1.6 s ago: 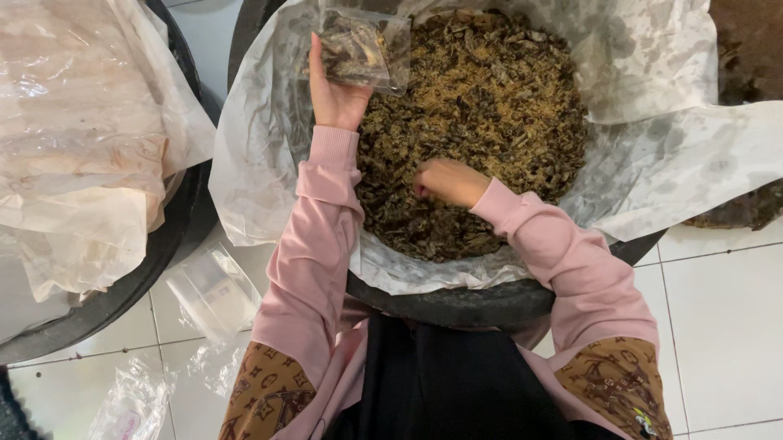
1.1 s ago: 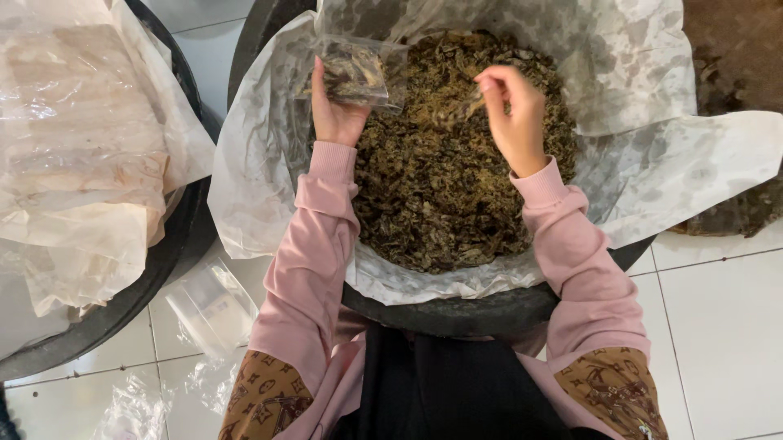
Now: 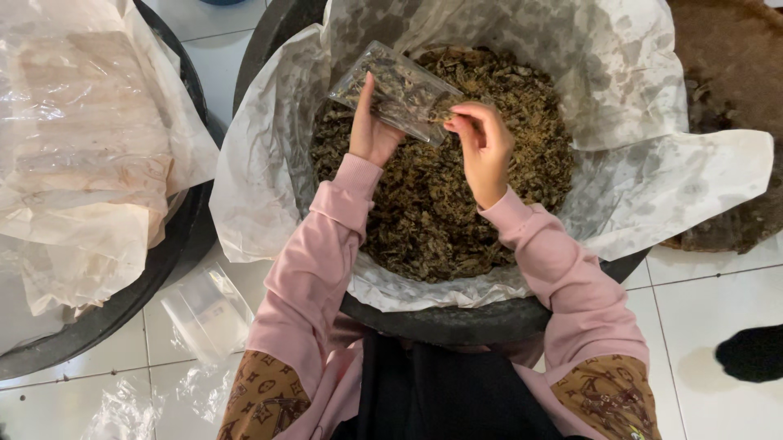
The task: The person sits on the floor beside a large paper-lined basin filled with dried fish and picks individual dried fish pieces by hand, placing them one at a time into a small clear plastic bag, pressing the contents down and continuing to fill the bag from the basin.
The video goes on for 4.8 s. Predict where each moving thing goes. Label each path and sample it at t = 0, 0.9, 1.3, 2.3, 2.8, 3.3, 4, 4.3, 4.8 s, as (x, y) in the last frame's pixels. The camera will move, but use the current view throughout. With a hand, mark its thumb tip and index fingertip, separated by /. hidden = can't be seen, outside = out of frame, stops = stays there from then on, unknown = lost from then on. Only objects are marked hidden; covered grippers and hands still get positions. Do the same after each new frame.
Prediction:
clear plastic bag full of dried fish: (398, 93) (419, 97) (408, 107) (546, 162) outside outside (769, 126) hidden hidden
small dried fish piece: (440, 115) (422, 125) (426, 108) hidden hidden hidden hidden hidden hidden
left hand: (366, 76)/(399, 73) (396, 96)/(415, 93) (380, 88)/(395, 85) (478, 156)/(505, 169) (395, 244)/(389, 223) (360, 251)/(357, 242) (346, 230)/(344, 227) (268, 237)/(268, 234) (244, 286)/(218, 284)
right hand: (455, 117)/(457, 107) (427, 138)/(434, 132) (437, 123)/(447, 106) (613, 168)/(590, 158) outside outside (776, 122)/(782, 128) outside (423, 207)/(435, 200)

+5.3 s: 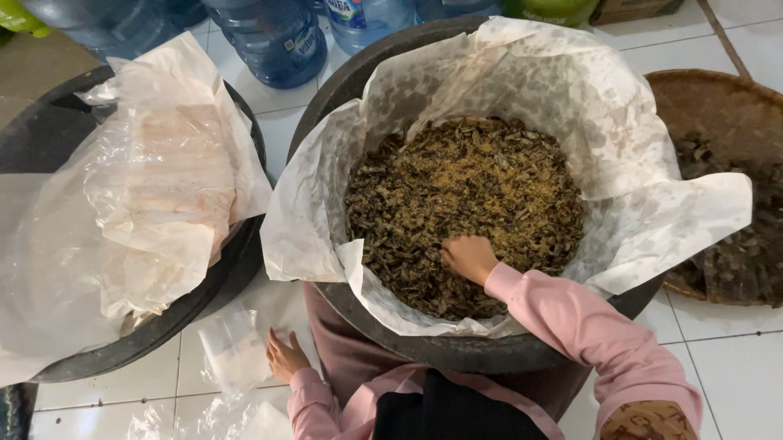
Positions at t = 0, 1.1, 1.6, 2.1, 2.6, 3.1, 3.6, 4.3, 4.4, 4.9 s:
clear plastic bag with small white label: hidden (288, 274) (462, 187) (445, 199) (451, 202) (452, 211) (440, 226) (433, 203) (426, 180) (418, 192)
left hand: (294, 321)/(262, 321) (286, 314)/(294, 302) (415, 204)/(428, 201) (430, 182)/(426, 184) (428, 187)/(429, 184) (437, 195)/(434, 191) (445, 212)/(446, 192) (431, 190)/(404, 148) (404, 176)/(357, 143) (394, 183)/(375, 146)
right hand: (443, 253)/(451, 254) (453, 231)/(452, 228) (507, 194)/(487, 189) (467, 201)/(461, 198) (477, 195)/(486, 178) (480, 203)/(477, 204) (466, 231)/(457, 223) (435, 241)/(434, 216) (445, 231)/(449, 200) (443, 229)/(438, 203)

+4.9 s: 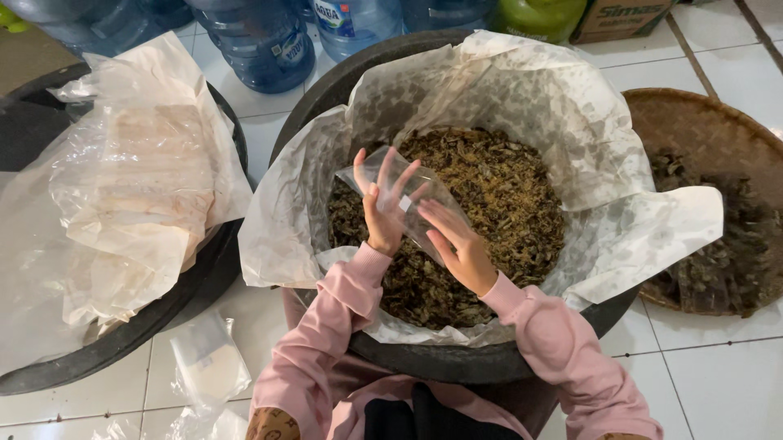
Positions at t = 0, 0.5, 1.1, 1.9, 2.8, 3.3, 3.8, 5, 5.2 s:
clear plastic bag with small white label: (401, 198) (409, 215) (436, 219) (441, 224) (434, 217) (405, 198) (397, 200) (402, 200) (404, 202)
left hand: (377, 188)/(359, 152) (353, 178)/(358, 164) (392, 185)/(401, 161) (442, 206)/(421, 167) (418, 187)/(406, 175) (374, 176)/(368, 179) (358, 172)/(374, 179) (366, 176)/(375, 183) (374, 176)/(374, 190)
right hand: (426, 236)/(421, 210) (417, 248)/(411, 219) (430, 232)/(427, 198) (427, 228)/(417, 194) (436, 238)/(412, 219) (469, 224)/(458, 220) (497, 275)/(485, 274) (438, 216)/(434, 209) (443, 217)/(434, 208)

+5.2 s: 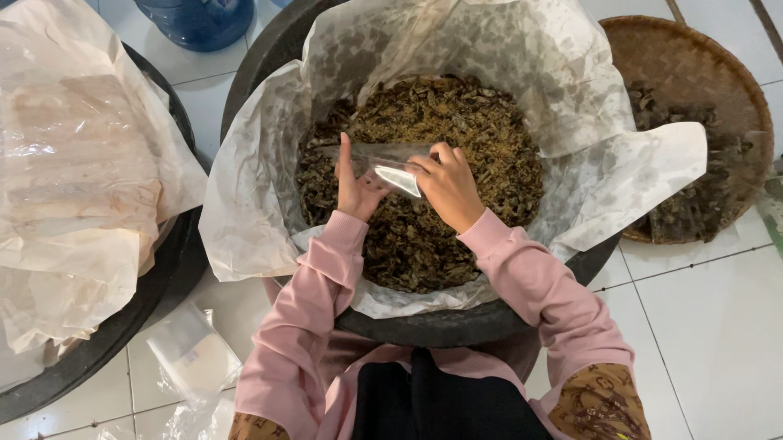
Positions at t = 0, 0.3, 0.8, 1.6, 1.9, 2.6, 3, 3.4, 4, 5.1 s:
clear plastic bag with small white label: (379, 166) (392, 159) (394, 159) (394, 160) (395, 159) (390, 158) (388, 155) stops
small dried fish piece: hidden hidden hidden hidden hidden hidden hidden (468, 154) (432, 168) (382, 144)
left hand: (343, 142)/(344, 156) (355, 141)/(361, 145) (353, 140)/(356, 147) (352, 141)/(352, 147) (352, 139)/(352, 148) (349, 139)/(357, 145) (346, 141)/(348, 150) (339, 138)/(342, 139) (335, 131)/(335, 117) (348, 135)/(365, 107)
right hand: (423, 179)/(412, 170) (430, 184)/(419, 169) (533, 157)/(524, 157) (535, 160)/(531, 158) (522, 157)/(524, 156) (445, 200)/(443, 192) (445, 209)/(441, 188) (486, 151)/(486, 141) (443, 172)/(446, 162) (407, 172)/(397, 151)

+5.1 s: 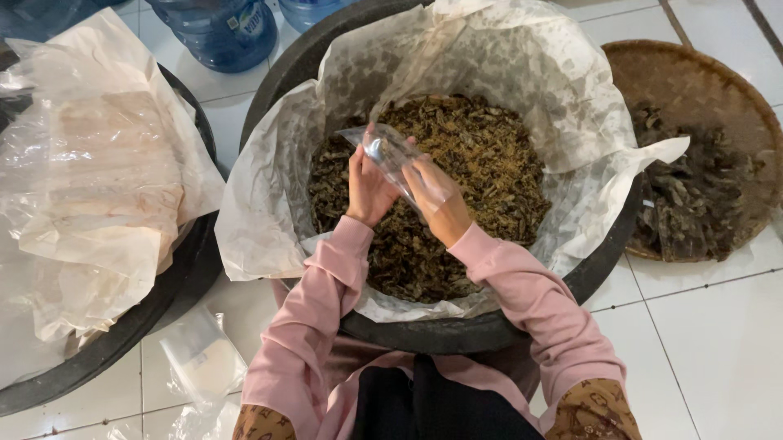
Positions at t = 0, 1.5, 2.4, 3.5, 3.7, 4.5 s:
clear plastic bag with small white label: (394, 161) (382, 161) (380, 163) (376, 165) (371, 172) (368, 181)
small dried fish piece: hidden (456, 186) (391, 173) (369, 166) (365, 172) hidden
left hand: (357, 147)/(375, 123) (328, 142)/(348, 135) (327, 146)/(349, 124) (337, 153)/(367, 130) (326, 155)/(362, 135) (313, 159)/(345, 147)
right hand: (413, 183)/(403, 163) (454, 198)/(452, 187) (412, 194)/(411, 181) (390, 205)/(378, 182) (391, 211)/(376, 188) (468, 194)/(460, 189)

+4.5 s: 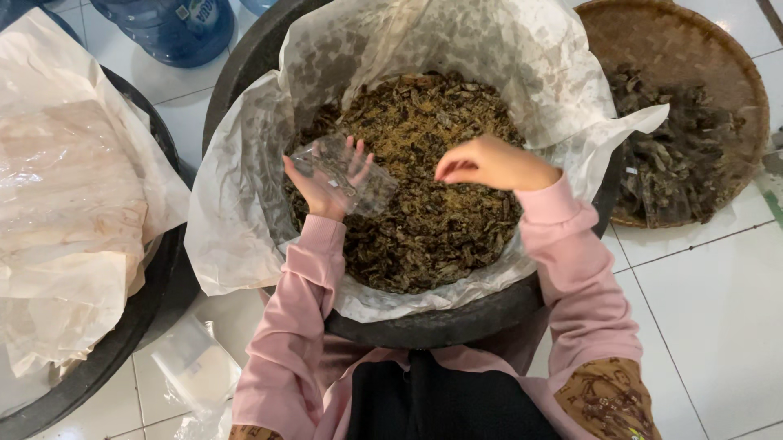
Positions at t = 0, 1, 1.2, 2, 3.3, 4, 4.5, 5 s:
clear plastic bag with small white label: (344, 174) (346, 176) (348, 175) (346, 169) (333, 165) (323, 167) (327, 167) (329, 163)
small dried fish piece: hidden hidden (455, 162) (368, 180) hidden hidden hidden hidden
left hand: (282, 157)/(316, 140) (284, 160)/(322, 143) (284, 160)/(321, 142) (290, 156)/(326, 141) (278, 157)/(316, 129) (257, 164)/(294, 134) stops
right hand: (447, 180)/(438, 176) (486, 167)/(487, 171) (463, 166)/(468, 159) (391, 184)/(383, 172) (358, 210)/(346, 199) (405, 227)/(402, 223) (400, 243)/(390, 231) (405, 191)/(402, 182)

